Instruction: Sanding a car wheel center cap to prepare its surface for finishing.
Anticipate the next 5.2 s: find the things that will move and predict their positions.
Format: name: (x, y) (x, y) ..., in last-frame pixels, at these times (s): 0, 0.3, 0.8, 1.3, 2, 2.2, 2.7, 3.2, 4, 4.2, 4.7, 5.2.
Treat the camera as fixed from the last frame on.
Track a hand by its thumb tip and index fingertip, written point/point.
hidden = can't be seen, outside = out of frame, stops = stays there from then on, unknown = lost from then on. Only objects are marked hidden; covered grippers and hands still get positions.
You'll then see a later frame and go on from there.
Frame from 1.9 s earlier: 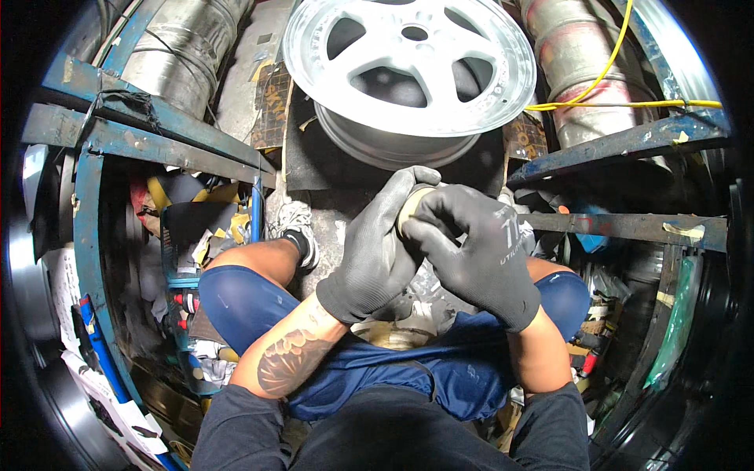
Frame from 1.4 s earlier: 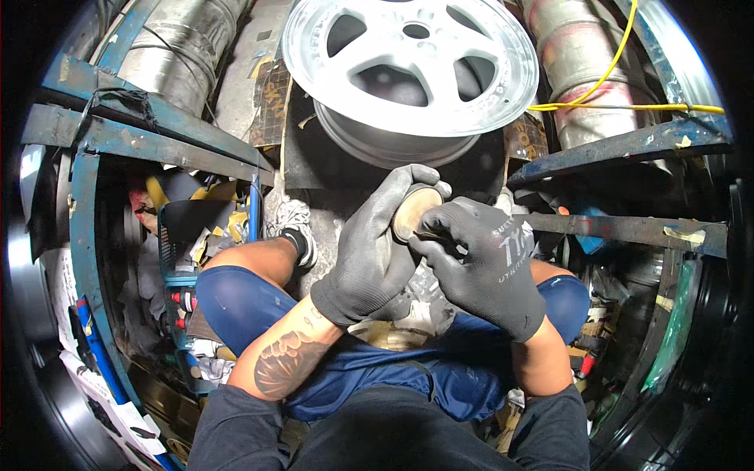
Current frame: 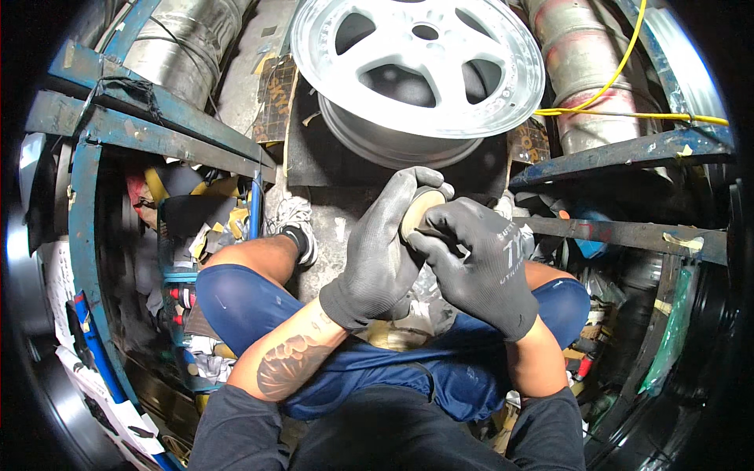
round wheel center cap: (422, 214) (417, 213) (412, 205) (415, 203) (412, 205) (413, 203) (410, 205) (418, 213) (410, 204) (399, 202) (386, 186) (399, 204)
folded piece of yellow sandpaper: (431, 232) (422, 227) (425, 221) hidden hidden hidden (428, 224) (419, 234) (447, 204) (462, 203) (464, 211) (466, 218)
left hand: (431, 223)/(443, 184) (424, 224)/(437, 182) (428, 205)/(434, 173) (430, 214)/(436, 176) (428, 200)/(439, 178) (426, 217)/(433, 169) (427, 218)/(426, 169) (428, 218)/(445, 186) (411, 197)/(419, 167) (371, 169)/(408, 166) (372, 161)/(399, 151) (414, 200)/(419, 180)
right hand: (424, 238)/(431, 225) (422, 228)/(429, 221) (415, 221)/(423, 214) (416, 220)/(421, 216) (413, 213)/(425, 205) (411, 220)/(421, 212) (419, 232)/(431, 220) (414, 237)/(423, 227) (454, 210)/(460, 208) (476, 193)/(469, 188) (448, 246)/(410, 208) (472, 210)/(459, 163)

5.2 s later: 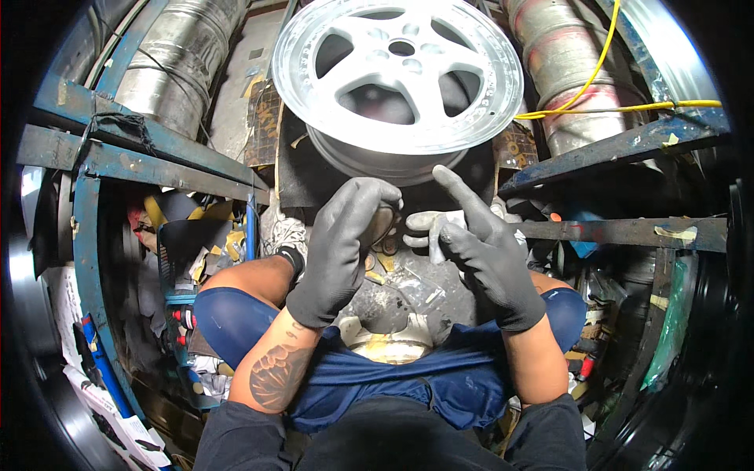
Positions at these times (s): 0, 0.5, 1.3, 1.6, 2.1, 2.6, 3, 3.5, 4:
round wheel center cap: (377, 224) hidden hidden hidden (389, 224) (391, 227) (395, 223) (393, 224) (386, 227)
folded piece of yellow sandpaper: (443, 233) (449, 223) (441, 225) (446, 230) (422, 233) (414, 244) (410, 247) (408, 250) (402, 253)
left hand: (392, 219)/(395, 199) (431, 249)/(419, 235) (423, 253)/(414, 239) (420, 250)/(413, 233) (384, 197)/(406, 171) (361, 173)/(404, 186) (376, 186)/(396, 171) (376, 191)/(394, 176) (369, 198)/(387, 183)
right hand: (445, 225)/(435, 179) (442, 220)/(435, 191) (434, 229)/(427, 225) (433, 228)/(426, 219) (403, 247)/(402, 230) (390, 245)/(394, 239) (389, 241)/(393, 237) (391, 235)/(391, 238) (386, 239)/(387, 237)

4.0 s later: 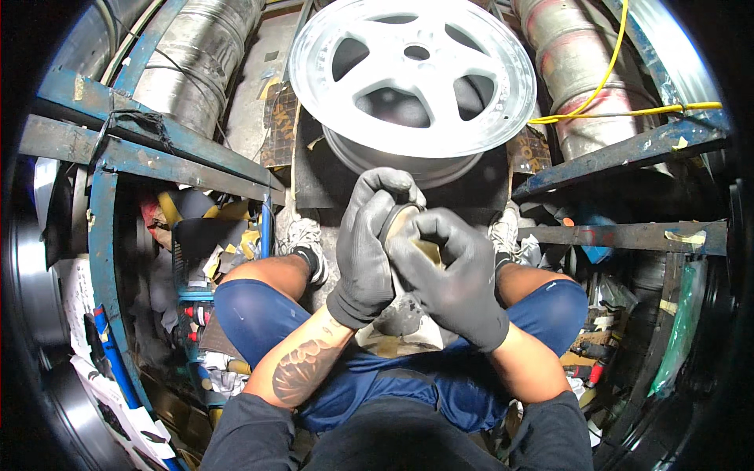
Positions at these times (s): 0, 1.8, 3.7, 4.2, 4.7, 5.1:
round wheel center cap: (401, 227) (394, 224) (419, 228) stops
folded piece of yellow sandpaper: (416, 253) (430, 236) (422, 263) (424, 260) (432, 255) (425, 262)
left hand: (384, 199)/(402, 184) (356, 183)/(402, 169) (401, 183)/(454, 180) (445, 228)/(450, 168) (415, 194)/(450, 178) (435, 223)/(445, 174)
right hand: (401, 239)/(402, 237) (420, 241)/(415, 222) (425, 238)/(425, 246) (425, 232)/(424, 242) (423, 242)/(421, 241) (423, 240)/(423, 240)

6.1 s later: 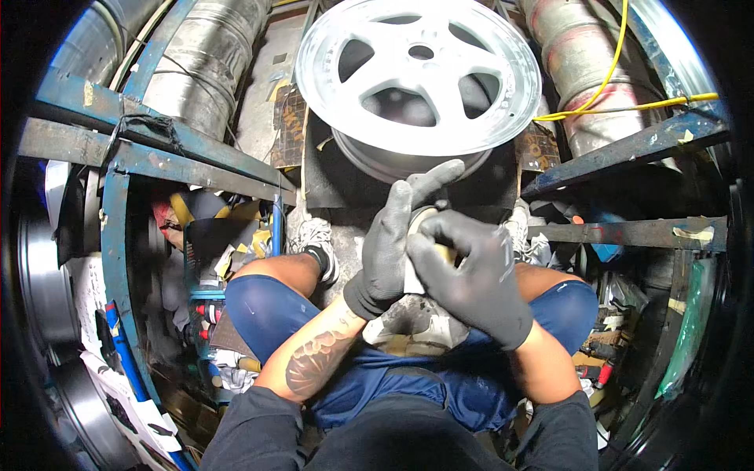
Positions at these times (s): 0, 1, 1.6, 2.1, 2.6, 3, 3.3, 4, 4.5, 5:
folded piece of yellow sandpaper: (425, 257) (421, 261) (421, 252) (460, 240) (456, 235) (438, 245) (428, 247) (431, 243) (428, 242) (414, 256)
left hand: (397, 180)/(451, 173) (391, 176)/(438, 160) (387, 175)/(431, 165) (416, 188)/(445, 177) (403, 190)/(452, 206) (447, 226)/(448, 199) (444, 227)/(444, 198) (433, 223)/(442, 209) (437, 230)/(444, 214) (430, 225)/(435, 213)
right hand: (422, 237)/(423, 235) (417, 241)/(420, 247) (421, 228)/(419, 228) (461, 221)/(455, 212) (458, 223)/(455, 218) (435, 231)/(434, 228) (429, 226)/(431, 227) (431, 216)/(429, 226) (428, 219)/(426, 226) (420, 223)/(419, 232)

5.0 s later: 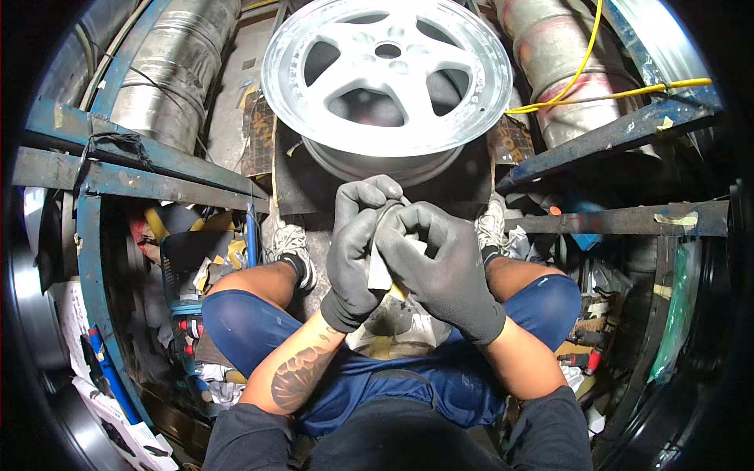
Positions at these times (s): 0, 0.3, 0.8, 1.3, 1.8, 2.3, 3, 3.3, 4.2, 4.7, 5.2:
round wheel center cap: (385, 220) (386, 220) (392, 220) (402, 223) (394, 227) (391, 231) hidden hidden (379, 248) (358, 227) (369, 226)
folded piece of yellow sandpaper: (386, 261) (398, 244) (399, 248) (404, 253) (403, 246) (433, 231) (422, 217) (430, 215) (438, 200) (377, 218) (377, 219)
left hand: (401, 229)/(406, 216) (401, 222)/(407, 216) (411, 232)/(413, 217) (388, 209)/(404, 202) (403, 222)/(406, 206) (395, 221)/(399, 202) (401, 215)/(414, 224) (410, 221)/(417, 233) (377, 215)/(403, 206) (315, 190)/(358, 194) (359, 191)/(382, 196)
right hand: (390, 228)/(390, 237) (401, 212)/(394, 222) (401, 222)/(398, 228) (402, 240)/(401, 238) (403, 219)/(400, 225) (440, 196)/(426, 203) (437, 227)/(434, 205) (404, 267)/(416, 231) (442, 210)/(433, 202) (379, 251)/(375, 219) (387, 257)/(372, 226)

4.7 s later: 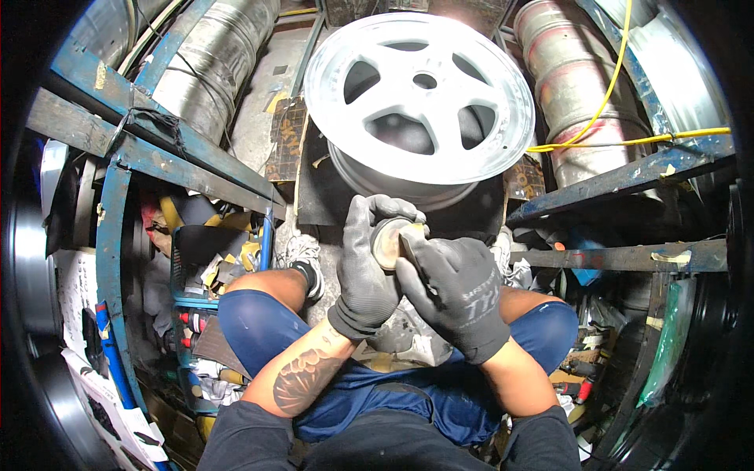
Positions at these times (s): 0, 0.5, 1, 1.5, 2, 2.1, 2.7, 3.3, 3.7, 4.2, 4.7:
round wheel center cap: (392, 244) (404, 244) (401, 250) (388, 247) (387, 245) (379, 245) (395, 250) (383, 258) (376, 253) (392, 256) (382, 249)
folded piece of yellow sandpaper: (411, 237) (411, 238) (401, 250) (402, 272) (411, 234) (381, 271) (412, 263) (399, 238) (425, 252) (416, 248) (401, 245)
left hand: (356, 204)/(396, 213) (401, 211)/(418, 218) (424, 248)/(421, 224) (409, 237)/(403, 216) (386, 209)/(397, 210) (375, 197)/(385, 211) (395, 218)/(406, 215) (373, 208)/(391, 207) (363, 203)/(386, 185) (385, 209)/(406, 188) (379, 210)/(396, 195)
right hand: (409, 268)/(410, 238) (415, 274)/(408, 244) (424, 279)/(405, 249) (429, 290)/(396, 268) (425, 275)/(397, 245) (411, 289)/(381, 269) (433, 283)/(407, 256) (415, 280)/(389, 251) (437, 293)/(421, 253) (424, 291)/(411, 245) (419, 285)/(395, 257)

